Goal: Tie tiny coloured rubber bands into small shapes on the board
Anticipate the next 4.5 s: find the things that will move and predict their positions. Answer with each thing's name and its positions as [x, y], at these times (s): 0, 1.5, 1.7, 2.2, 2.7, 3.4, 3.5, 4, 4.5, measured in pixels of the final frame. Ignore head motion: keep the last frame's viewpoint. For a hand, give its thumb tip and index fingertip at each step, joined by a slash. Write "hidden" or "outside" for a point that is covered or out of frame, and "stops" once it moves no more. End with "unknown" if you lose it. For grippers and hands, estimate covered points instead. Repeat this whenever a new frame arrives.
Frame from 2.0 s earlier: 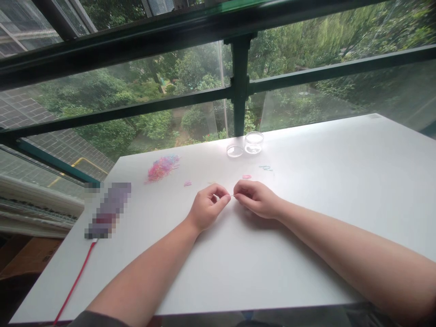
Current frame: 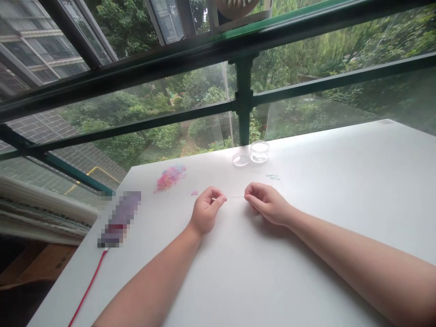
tiny yellow rubber band: [236, 198] [239, 211] [238, 210] [235, 208] [230, 204] [230, 201] [230, 201] [231, 198] [218, 192]
left hand: [224, 196]/[223, 200] [236, 210]/[236, 214] [237, 210]/[236, 213] [232, 205]/[233, 208] [219, 194]/[221, 198] [221, 195]/[222, 199] [220, 194]/[221, 198] [218, 193]/[218, 195] [215, 192]/[216, 194]
right hand: [245, 198]/[250, 202] [244, 211]/[245, 213] [243, 210]/[246, 213] [244, 206]/[249, 213] [244, 205]/[250, 213] [244, 203]/[249, 211] stops

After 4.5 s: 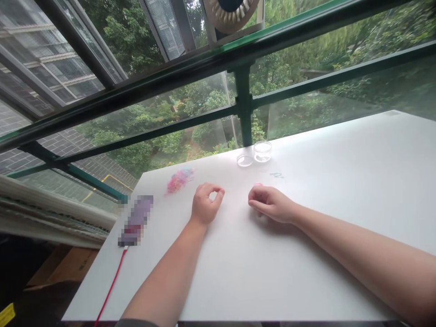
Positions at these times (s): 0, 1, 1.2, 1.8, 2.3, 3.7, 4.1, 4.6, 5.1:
tiny yellow rubber band: hidden hidden hidden hidden hidden [184, 182] [235, 201] [243, 205] [244, 205]
left hand: [222, 192]/[222, 194] [221, 193]/[224, 185] [225, 193]/[229, 191] [215, 192]/[220, 184] [169, 190]/[172, 189] [186, 182]/[188, 181] [230, 201]/[231, 201] [240, 208]/[238, 207] [240, 210]/[241, 209]
right hand: [249, 205]/[254, 207] [249, 206]/[254, 208] [249, 205]/[254, 208] [250, 205]/[259, 208] [252, 215]/[267, 214] [250, 215]/[264, 216] [249, 211]/[246, 207] [248, 206]/[247, 208] [248, 206]/[248, 209]

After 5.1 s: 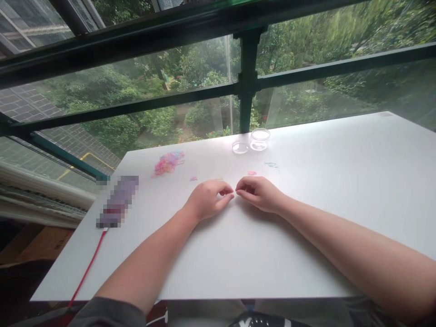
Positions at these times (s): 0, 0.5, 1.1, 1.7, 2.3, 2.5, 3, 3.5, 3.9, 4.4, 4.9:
tiny yellow rubber band: [235, 192] [235, 194] [228, 189] [232, 197] [228, 192] [228, 187] [229, 191] [230, 191] [229, 192] [215, 174] [219, 176]
left hand: [231, 197]/[232, 196] [228, 196]/[231, 199] [216, 189]/[216, 192] [227, 199]/[228, 202] [213, 193]/[212, 197] [210, 188]/[210, 191] [217, 191]/[217, 192] [217, 191]/[216, 192] [216, 190]/[214, 191] [214, 176]/[215, 175] [215, 181]/[220, 174]
right hand: [239, 193]/[239, 196] [242, 195]/[241, 198] [245, 196]/[245, 198] [241, 197]/[239, 200] [246, 191]/[245, 194] [246, 189]/[247, 191] [244, 193]/[244, 195] stops

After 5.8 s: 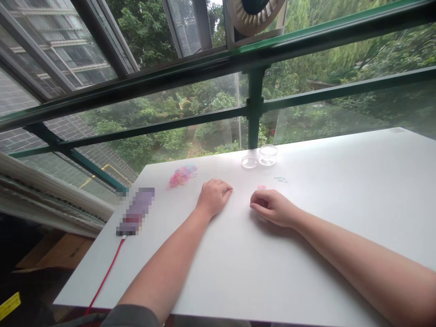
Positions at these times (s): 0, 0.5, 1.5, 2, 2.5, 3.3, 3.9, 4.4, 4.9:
tiny purple rubber band: hidden hidden hidden hidden hidden [188, 177] [196, 180] [243, 200] [251, 200]
left hand: [230, 192]/[232, 192] [213, 187]/[219, 186] [167, 179]/[173, 181] [186, 186]/[188, 183] [194, 182]/[195, 179] [191, 178]/[191, 179] [196, 181]/[196, 178] [239, 199]/[239, 199] [250, 202]/[252, 201]
right hand: [253, 206]/[257, 210] [254, 207]/[257, 211] [255, 203]/[270, 208] [257, 198]/[267, 210] [255, 201]/[266, 210] [253, 205]/[266, 211] [252, 209]/[263, 213] [251, 208]/[256, 208] [253, 204]/[254, 203]

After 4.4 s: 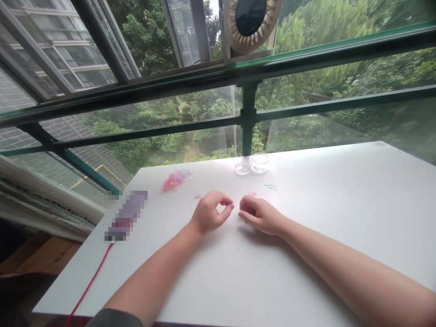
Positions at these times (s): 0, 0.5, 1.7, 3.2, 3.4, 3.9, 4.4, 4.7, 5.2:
tiny purple rubber band: [234, 206] [242, 207] [240, 212] [241, 212] [241, 213] [240, 213] [235, 214] [234, 221] [235, 217]
left hand: [230, 205]/[230, 205] [240, 209]/[242, 208] [237, 216]/[238, 213] [238, 216]/[238, 216] [239, 217]/[239, 217] [239, 215]/[237, 215] [232, 217]/[231, 217] [230, 221]/[230, 222] [229, 220]/[230, 221]
right hand: [241, 214]/[246, 215] [243, 211]/[244, 210] [247, 215]/[248, 217] [247, 214]/[247, 217] [246, 214]/[246, 216] [247, 216]/[246, 217] [240, 218]/[240, 219] [237, 224]/[238, 224] [240, 224]/[241, 223]

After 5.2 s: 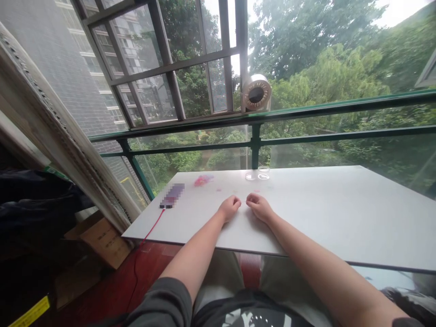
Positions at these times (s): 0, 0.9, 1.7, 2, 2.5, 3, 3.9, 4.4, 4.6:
tiny purple rubber band: [244, 203] [244, 198] [242, 198] [217, 193] stops
left hand: [240, 204]/[240, 206] [234, 197]/[235, 199] [236, 198]/[236, 199] [216, 195]/[217, 196] [217, 192]/[217, 193] [198, 192]/[201, 191] [198, 191]/[197, 186] [193, 192]/[194, 191] [197, 192]/[196, 187]

